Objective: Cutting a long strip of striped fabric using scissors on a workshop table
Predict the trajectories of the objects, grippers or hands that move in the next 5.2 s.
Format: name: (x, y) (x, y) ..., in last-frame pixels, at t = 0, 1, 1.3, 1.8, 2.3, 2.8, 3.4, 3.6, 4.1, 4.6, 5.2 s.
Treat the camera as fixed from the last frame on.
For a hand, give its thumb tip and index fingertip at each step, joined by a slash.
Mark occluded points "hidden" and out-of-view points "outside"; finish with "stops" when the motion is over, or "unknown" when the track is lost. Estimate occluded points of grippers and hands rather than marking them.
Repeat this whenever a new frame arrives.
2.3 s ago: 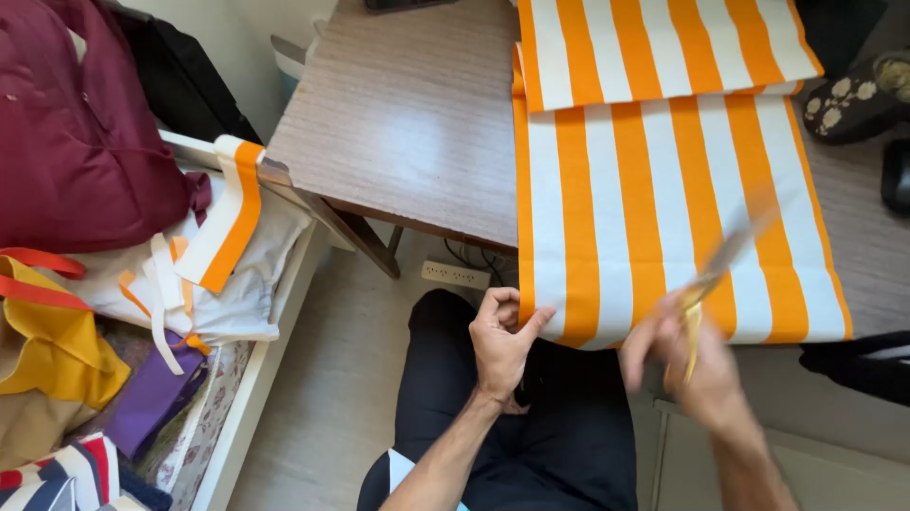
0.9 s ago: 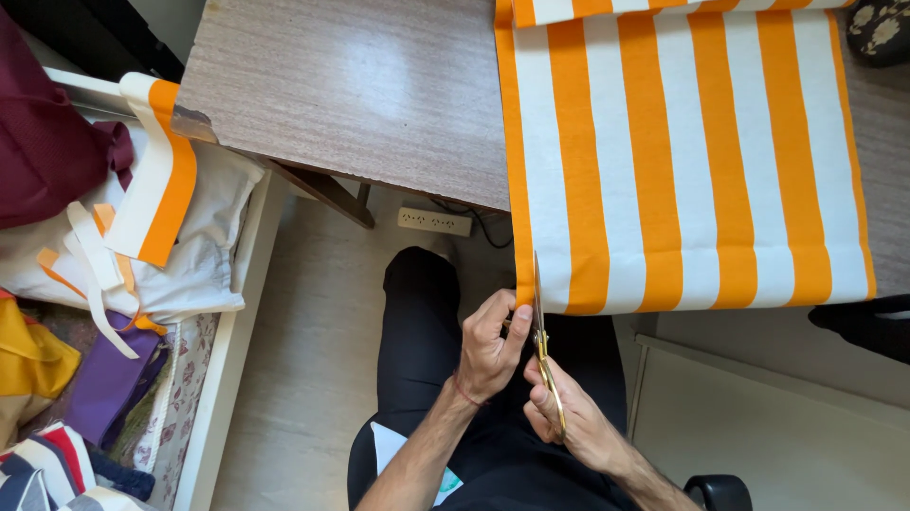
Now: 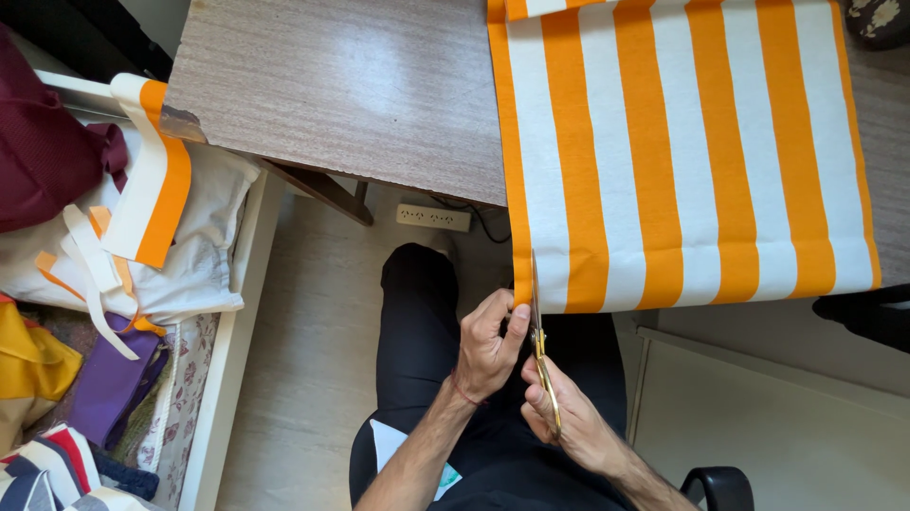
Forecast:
large orange and white striped fabric: (685, 138) (688, 150) (690, 155) (689, 160) (687, 161) (683, 166) (679, 167) (677, 170) stops
left hand: (522, 306)/(522, 323) (526, 323)/(523, 338) (527, 325)/(522, 341) (529, 333)/(531, 341) (527, 335)/(531, 343) (528, 340)/(530, 347) (525, 321)/(526, 329) (526, 326)/(525, 335) (524, 325)/(525, 335) (528, 333)/(526, 340) (532, 340)/(530, 346)
right hand: (525, 387)/(524, 391) (529, 392)/(527, 395) (528, 395)/(531, 401) (535, 389)/(532, 394) (535, 388)/(533, 397) (526, 387)/(527, 392) (536, 384)/(534, 390) (533, 378)/(534, 387) (529, 380)/(533, 390) (536, 377)/(519, 371) (537, 376)/(518, 369)

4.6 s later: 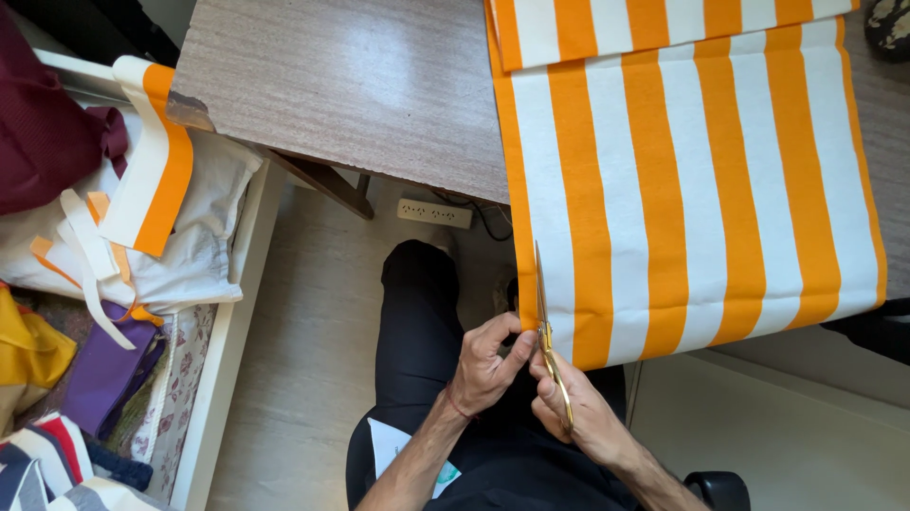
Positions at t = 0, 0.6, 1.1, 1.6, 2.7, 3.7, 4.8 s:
gold-handled scissors: (546, 334) (547, 332) (545, 336) (543, 336) (544, 328) (545, 326) (541, 315)
left hand: (532, 334)/(529, 341) (535, 341)/(533, 347) (535, 339)/(531, 343) (529, 312)/(522, 331) (531, 332)/(532, 337) (535, 337)/(526, 352) (537, 352)/(528, 361)
right hand: (539, 378)/(520, 371) (540, 378)/(520, 370) (530, 380)/(534, 389) (539, 378)/(543, 393) (538, 370)/(540, 380) (529, 370)/(546, 385) (540, 360)/(537, 373)

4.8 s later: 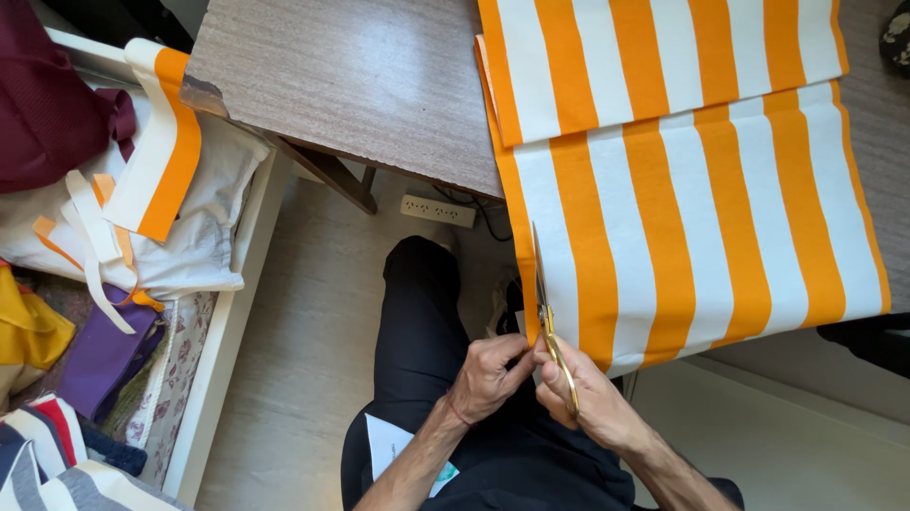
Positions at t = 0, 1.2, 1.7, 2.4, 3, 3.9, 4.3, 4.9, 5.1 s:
left hand: (539, 353)/(530, 362) (518, 285)/(516, 298) (523, 296)/(522, 307) (523, 298)/(522, 309) (524, 310)/(527, 317) (523, 312)/(526, 317) (524, 325)/(523, 332) stops
right hand: (544, 361)/(540, 374) (537, 360)/(541, 374) (542, 358)/(545, 372) (531, 365)/(546, 377) (540, 357)/(547, 369) (528, 360)/(542, 372) (537, 354)/(538, 366) (525, 357)/(532, 369) (539, 357)/(537, 365)

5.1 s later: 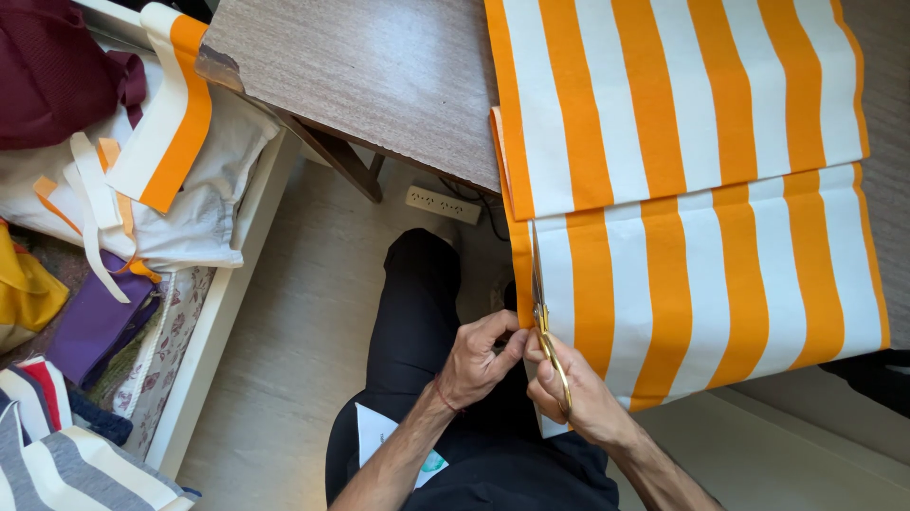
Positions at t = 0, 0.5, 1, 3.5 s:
gold-handled scissors: (542, 314) (539, 315) (541, 318) (539, 336)
left hand: (527, 336)/(526, 339) (528, 336)/(523, 342) (518, 323)/(513, 318) unknown
right hand: (540, 364)/(536, 371) (529, 361)/(532, 370) (526, 366)/(537, 375) (533, 384)/(537, 383)

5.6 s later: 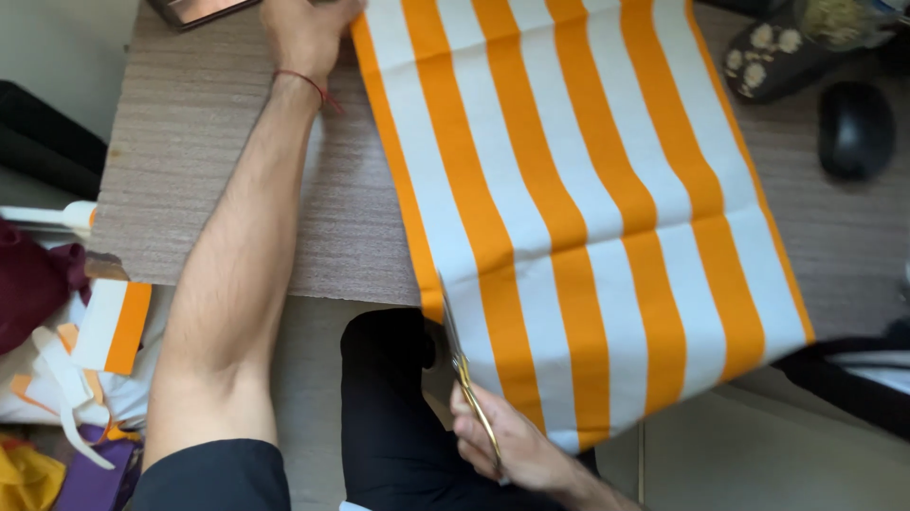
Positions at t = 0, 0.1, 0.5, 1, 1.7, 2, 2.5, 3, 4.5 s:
gold-handled scissors: (462, 368) (454, 355) (469, 379) (478, 391) (476, 389) (478, 390) (479, 393) (485, 418) (478, 409)
large orange and white striped fabric: (580, 192) (580, 196) (577, 228) (577, 247) (557, 244) (556, 245) (555, 248) (551, 258) (548, 258)
right hand: (456, 420)/(469, 424) (448, 401)/(462, 414) (463, 420)/(474, 433) (467, 431)/(486, 449) (472, 433)/(491, 451) (474, 437)/(494, 452) (468, 448)/(497, 455) (475, 466)/(500, 479) (471, 459)/(495, 470)

